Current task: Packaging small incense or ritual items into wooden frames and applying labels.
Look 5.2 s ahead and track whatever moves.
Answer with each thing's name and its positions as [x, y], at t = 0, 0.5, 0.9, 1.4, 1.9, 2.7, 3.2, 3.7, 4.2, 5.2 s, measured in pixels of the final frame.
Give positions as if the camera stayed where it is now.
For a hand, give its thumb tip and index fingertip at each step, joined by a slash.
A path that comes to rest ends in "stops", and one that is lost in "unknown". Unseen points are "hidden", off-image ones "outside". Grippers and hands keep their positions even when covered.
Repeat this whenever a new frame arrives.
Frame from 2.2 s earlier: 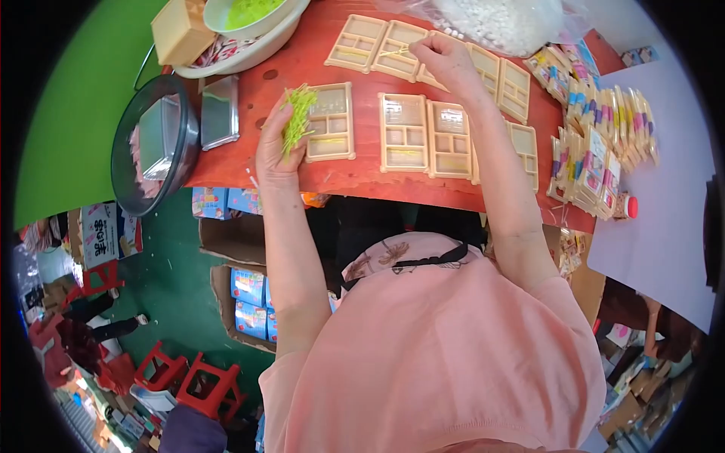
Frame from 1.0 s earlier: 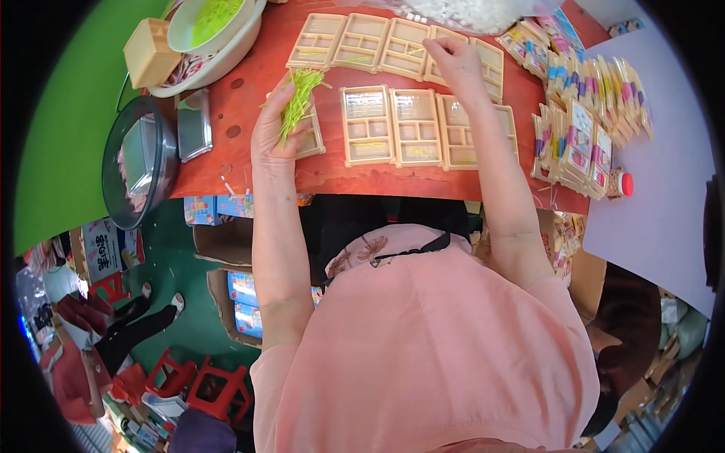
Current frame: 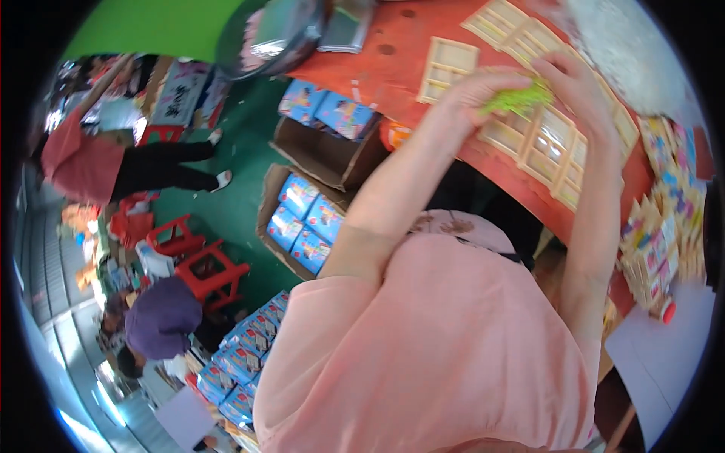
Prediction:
bunch of lime-green plastic sticks: [517, 100] [506, 96] [494, 90] [498, 88] [508, 97] [502, 93] [519, 102] [528, 104] [519, 99] [529, 115]
left hand: [528, 81]/[535, 79] [506, 80]/[508, 73] [494, 73]/[506, 69] [495, 72]/[501, 68] [512, 76]/[521, 77] [498, 75]/[509, 74] [524, 81]/[530, 80] [532, 83]/[537, 85] [525, 83]/[532, 82] [536, 98]/[542, 100]
right hand: [536, 65]/[537, 69] [593, 76]/[588, 77] [619, 139]/[620, 137] [550, 101]/[549, 98] [555, 107]/[554, 109] [604, 132]/[605, 126] [553, 105]/[551, 101] [561, 104]/[558, 104] [562, 114]/[559, 112] [611, 141]/[610, 139]

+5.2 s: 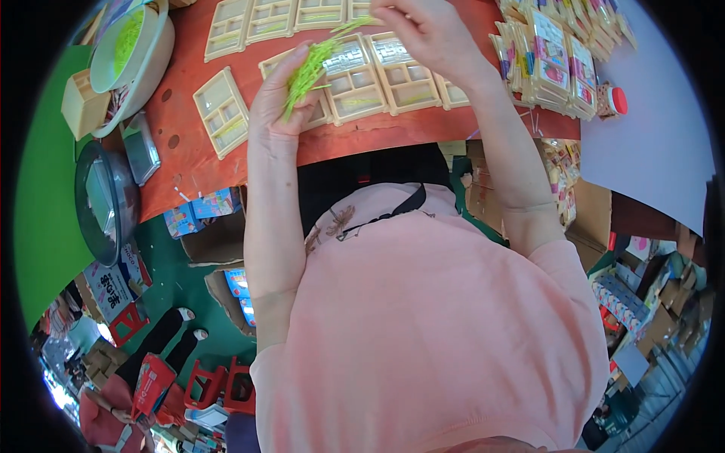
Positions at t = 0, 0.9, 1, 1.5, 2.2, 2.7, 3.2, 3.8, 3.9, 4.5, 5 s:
bunch of lime-green plastic sticks: [309, 70] [256, 94] [257, 95] [229, 116] [125, 54] hidden hidden hidden hidden hidden hidden
left hand: [299, 51]/[310, 45] [242, 80]/[256, 64] [242, 80]/[256, 65] [211, 105]/[217, 91] [91, 52]/[96, 53] [115, 35]/[116, 42] [107, 223]/[106, 223] [119, 215]/[112, 215] [111, 216]/[108, 220] [74, 210]/[71, 207] [249, 93]/[249, 83]
right hand: [383, 12]/[382, 12] [464, 83]/[466, 82] [463, 83]/[466, 82] [462, 74]/[467, 71] [228, 75]/[234, 70] [127, 35]/[131, 27] [250, 11]/[244, 11] [318, 34]/[309, 33] [330, 32]/[320, 31] [322, 58]/[308, 57] [302, 47]/[293, 45]

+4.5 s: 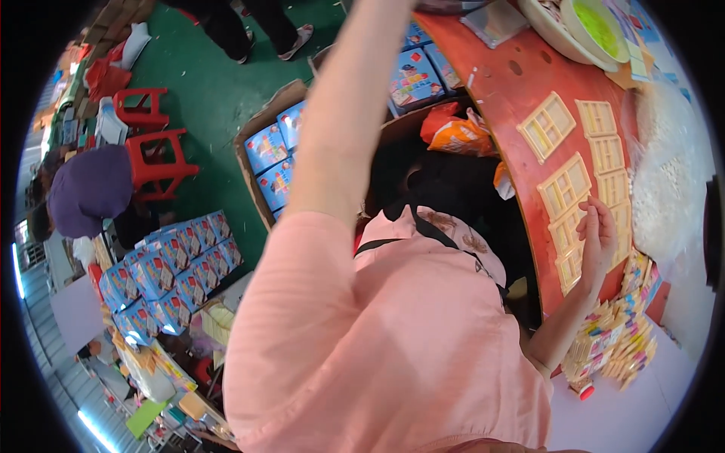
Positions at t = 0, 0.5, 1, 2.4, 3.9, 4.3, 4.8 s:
handful of small pink packets: hidden [578, 164] [586, 220] [571, 248] [570, 236] [558, 205] [559, 187]
left hand: outside [580, 169]/[582, 164] [588, 220]/[587, 213] [578, 252]/[578, 244] [578, 230]/[577, 222] [571, 214]/[569, 210] [567, 193]/[566, 186]
right hand: [594, 216]/[591, 202] [604, 206]/[602, 195] [604, 243]/[604, 239] [582, 266]/[581, 262] [582, 246]/[584, 237] [587, 252]/[586, 247] [570, 241]/[572, 239]

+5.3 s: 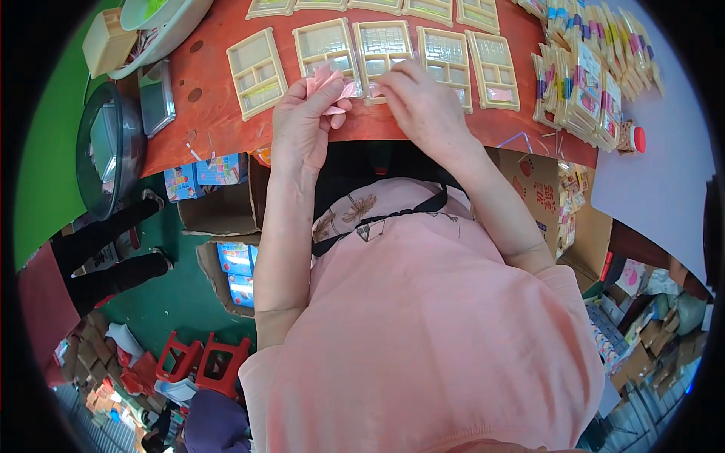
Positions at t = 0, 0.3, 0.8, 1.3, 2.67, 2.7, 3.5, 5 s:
handful of small pink packets: [330, 87] [335, 95] [308, 116] [311, 112] [296, 101] [295, 96] [376, 61] hidden
small pink packet: [418, 89] [430, 91] [450, 95] stops
small pink packet: hidden hidden [341, 71] [325, 76] hidden hidden hidden [323, 76]
left hand: [336, 79]/[336, 73] [345, 86]/[345, 83] [313, 104]/[316, 103] [314, 102]/[317, 101] [297, 92]/[298, 85] [297, 88]/[300, 81] [384, 56]/[371, 35] [248, 63]/[245, 62]
right hand: [389, 90]/[388, 83] [375, 82]/[373, 71] [352, 69]/[353, 63] [350, 80]/[343, 74] [329, 76]/[332, 77] [342, 66]/[344, 68] [463, 21]/[462, 16] [385, 2]/outside

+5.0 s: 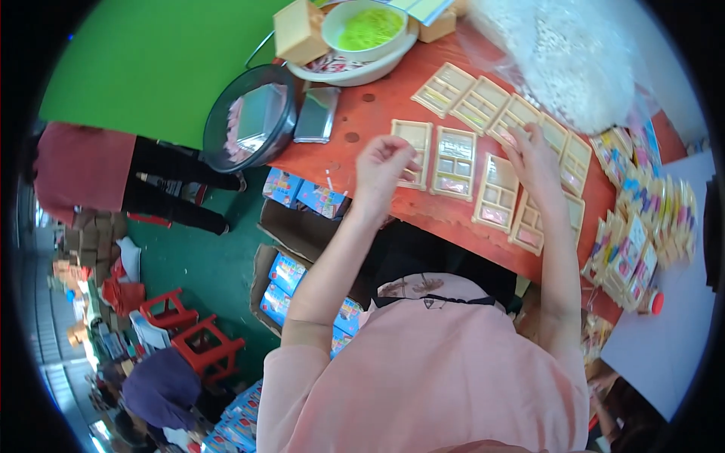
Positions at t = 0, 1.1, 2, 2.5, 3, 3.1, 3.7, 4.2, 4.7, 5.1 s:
handful of small pink packets: hidden hidden [250, 103] [238, 104] [221, 122] [223, 109] [437, 158] [418, 161] [429, 160] [411, 145]
left hand: [408, 146]/[405, 143] [271, 131]/[266, 96] [256, 119]/[257, 115] [216, 112]/[224, 103] [219, 116]/[216, 113] [213, 106]/[216, 104] [432, 146]/[434, 140] [413, 148]/[414, 145] [424, 145]/[426, 140] [401, 132]/[407, 129]
right hand: [513, 144]/[515, 130] [478, 189]/[473, 184] [432, 196]/[432, 190] [458, 197]/[454, 192] [445, 223]/[444, 217] [445, 218]/[445, 212] [457, 147]/[450, 139] [481, 123]/[479, 115] [443, 154]/[437, 144] [442, 126]/[438, 122]

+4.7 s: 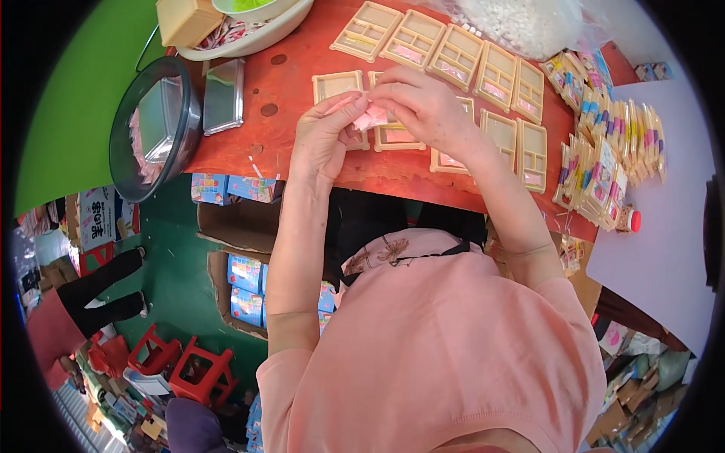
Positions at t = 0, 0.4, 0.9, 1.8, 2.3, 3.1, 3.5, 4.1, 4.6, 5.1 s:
handful of small pink packets: [369, 114] [343, 101] [307, 121] [326, 117] [244, 128] hidden hidden hidden hidden hidden
small pink packet: hidden [360, 70] [353, 41] stops
left hand: [360, 98]/[360, 91] [329, 89]/[334, 83] [296, 110]/[296, 103] [317, 109]/[315, 103] [229, 121]/[227, 115] [137, 147]/[137, 147] [117, 160]/[115, 164] [121, 150]/[126, 160] [106, 182]/[111, 177] [130, 126]/[121, 126]
right hand: [386, 104]/[376, 94] [378, 72]/[372, 68] [369, 55]/[362, 47] [341, 92]/[339, 84] [316, 71]/[320, 61] [356, 78]/[360, 73] [344, 63]/[353, 58] [342, 82]/[359, 74] [136, 125]/[138, 116] [246, 109]/[244, 105]

